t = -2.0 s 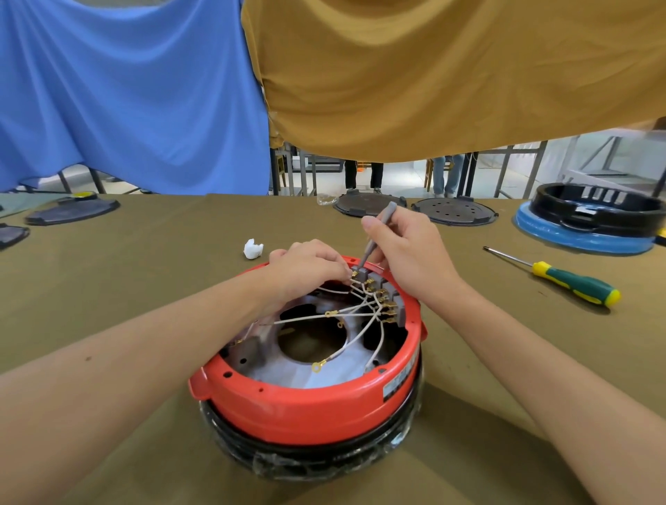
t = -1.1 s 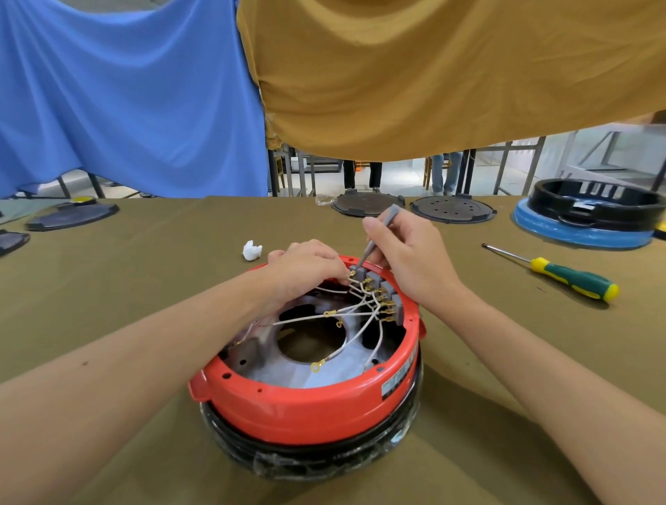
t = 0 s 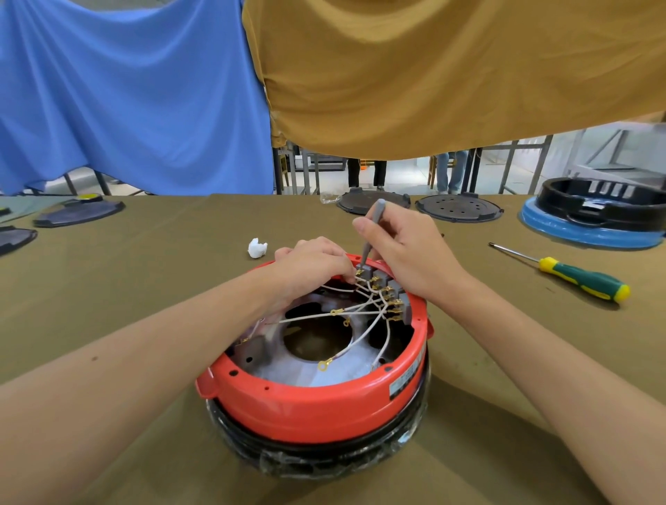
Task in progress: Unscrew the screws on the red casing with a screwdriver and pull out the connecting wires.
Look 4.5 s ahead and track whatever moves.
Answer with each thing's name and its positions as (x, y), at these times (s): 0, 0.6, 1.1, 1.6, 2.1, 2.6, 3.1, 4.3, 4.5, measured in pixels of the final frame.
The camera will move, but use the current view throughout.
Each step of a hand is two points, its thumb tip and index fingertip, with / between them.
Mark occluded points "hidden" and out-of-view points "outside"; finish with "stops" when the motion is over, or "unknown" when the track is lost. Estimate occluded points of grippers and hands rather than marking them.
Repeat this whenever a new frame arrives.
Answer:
right hand: (357, 216)/(364, 237) (368, 212)/(372, 237) (369, 209)/(377, 238) (364, 209)/(375, 236) (362, 211)/(372, 236) (375, 210)/(377, 239) (364, 209)/(372, 236) stops

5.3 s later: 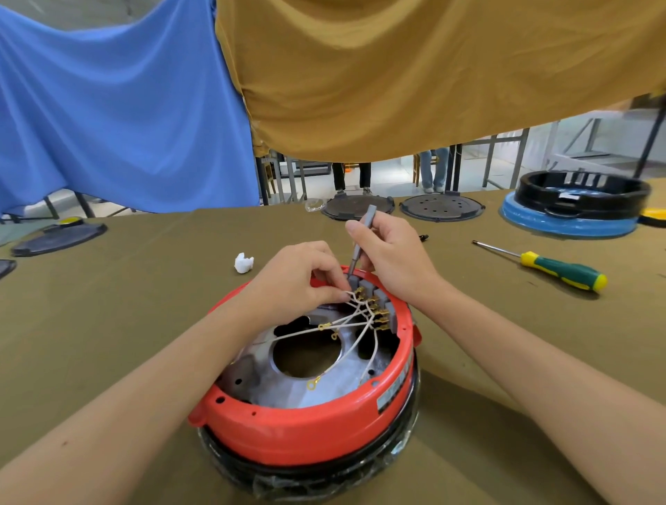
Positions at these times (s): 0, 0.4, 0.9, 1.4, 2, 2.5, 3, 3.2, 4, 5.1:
small gray screwdriver: (360, 241) (365, 241) (371, 246) (378, 246) (389, 257) (359, 248) (349, 251) (345, 252) (356, 249) (347, 248)
round red casing with wiring: (308, 369) (308, 367) (309, 367) (309, 368) (302, 374) (296, 370) (298, 377) stops
left hand: (350, 297)/(348, 292) (355, 298)/(355, 294) (353, 296)/(351, 295) (353, 296)/(351, 294) (321, 273)/(343, 266) (248, 276)/(260, 261) (329, 293)/(326, 292) stops
right hand: (349, 218)/(358, 244) (355, 218)/(366, 245) (359, 225)/(372, 253) (367, 224)/(371, 251) (378, 234)/(381, 262) (353, 231)/(353, 251) (339, 231)/(348, 257) (333, 236)/(341, 256) (351, 229)/(352, 256) (335, 225)/(346, 253)

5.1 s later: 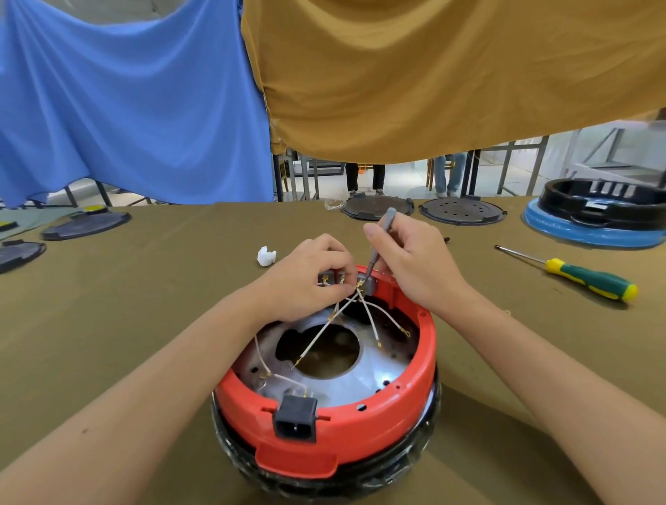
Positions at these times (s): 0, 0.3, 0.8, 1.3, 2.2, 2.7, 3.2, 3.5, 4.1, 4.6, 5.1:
small gray screwdriver: (378, 245) (379, 243) (380, 246) (372, 242) (366, 246) (361, 239) (353, 240) (355, 237) stops
left hand: (354, 289)/(356, 289) (353, 288)/(354, 289) (348, 288)/(355, 289) (332, 291)/(338, 281) (344, 290)/(341, 289) (341, 293)/(341, 292) (347, 291)/(342, 289) (344, 290)/(342, 290) stops
right hand: (368, 222)/(376, 250) (369, 221)/(374, 247) (372, 221)/(375, 251) (365, 227)/(364, 248) (352, 235)/(356, 250) (353, 222)/(357, 245) (342, 219)/(357, 246) (345, 216)/(360, 244) (342, 218)/(357, 244) (354, 220)/(361, 245) (349, 216)/(359, 243)

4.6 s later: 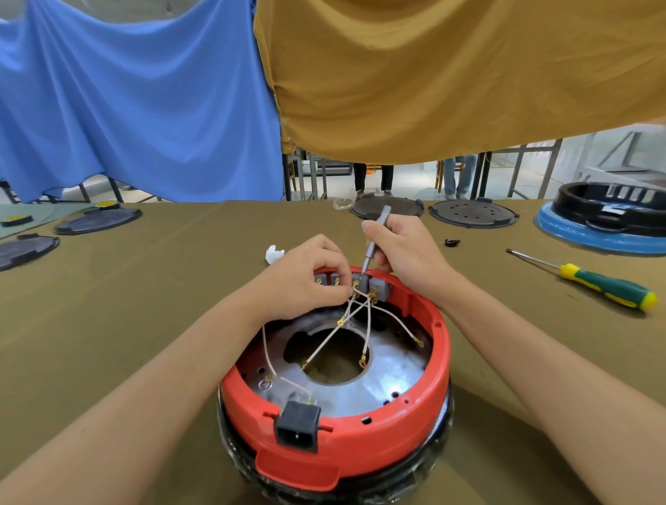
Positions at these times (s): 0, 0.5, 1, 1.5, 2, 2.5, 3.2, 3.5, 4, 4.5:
small gray screwdriver: (375, 239) (370, 240) (371, 238) (372, 243) (376, 238) (370, 247) (369, 255) (373, 249) (369, 249) (363, 251)
left hand: (351, 292)/(349, 292) (350, 292)/(349, 291) (351, 291)/(349, 292) (350, 292)/(349, 293) (342, 296)/(350, 283) (325, 291)/(329, 271) (345, 297)/(340, 297) (343, 293)/(342, 297) (342, 293)/(340, 297) (341, 293)/(341, 292)
right hand: (364, 220)/(371, 246) (359, 216)/(369, 244) (359, 218)/(368, 245) (363, 220)/(368, 249) (366, 217)/(369, 246) (358, 224)/(367, 254) (356, 231)/(365, 263) (364, 227)/(365, 253) (358, 229)/(362, 253) (348, 237)/(354, 254)

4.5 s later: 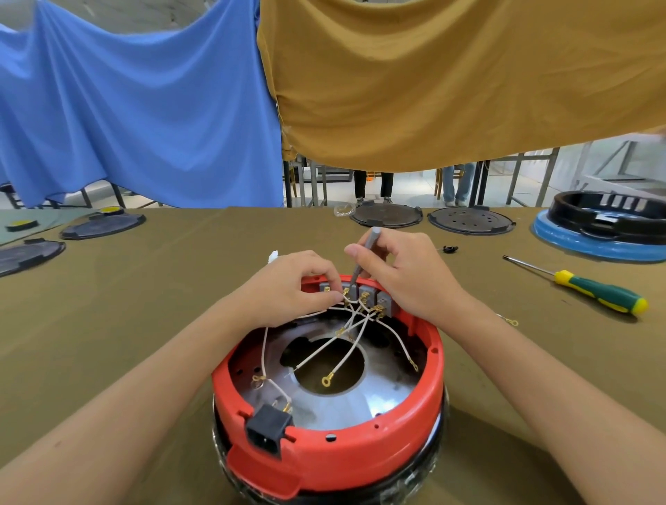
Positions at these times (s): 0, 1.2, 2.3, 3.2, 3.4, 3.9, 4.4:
right hand: (350, 243)/(356, 259) (358, 232)/(361, 260) (351, 232)/(358, 257) (352, 232)/(358, 258) (354, 229)/(359, 257) (341, 235)/(351, 257) (350, 230)/(355, 257)

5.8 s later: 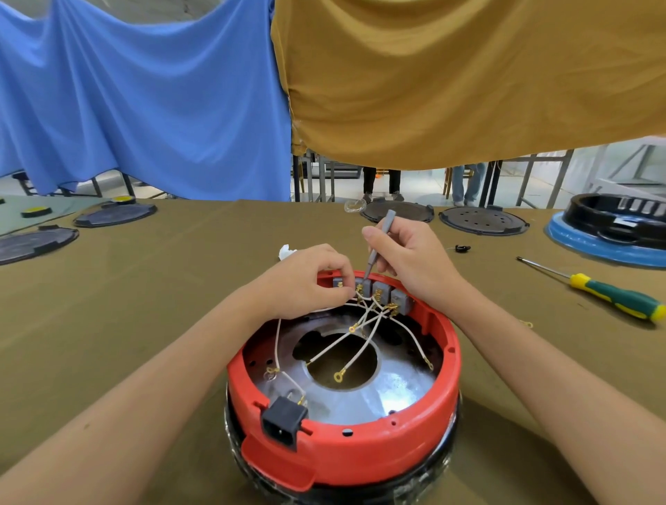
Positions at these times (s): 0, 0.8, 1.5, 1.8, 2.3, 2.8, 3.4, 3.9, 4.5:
small gray screwdriver: (378, 245) (377, 247) (375, 249) (379, 246) (376, 249) (377, 254) (370, 254) stops
round red casing with wiring: (344, 379) (345, 379) (344, 379) (343, 380) (338, 388) (329, 401) stops
left hand: (354, 292)/(354, 293) (353, 293)/(352, 295) (352, 294)/(352, 296) (353, 293)/(353, 293) (325, 299)/(340, 263) (334, 299)/(348, 288) (351, 308)/(343, 302) (346, 307)/(345, 309) (345, 310)/(343, 313)
right hand: (366, 225)/(370, 253) (366, 227)/(373, 255) (362, 229)/(370, 258) (368, 225)/(372, 253) (364, 227)/(368, 259) (366, 229)/(370, 260) (357, 235)/(366, 261) (360, 236)/(365, 263) (359, 236)/(363, 265)

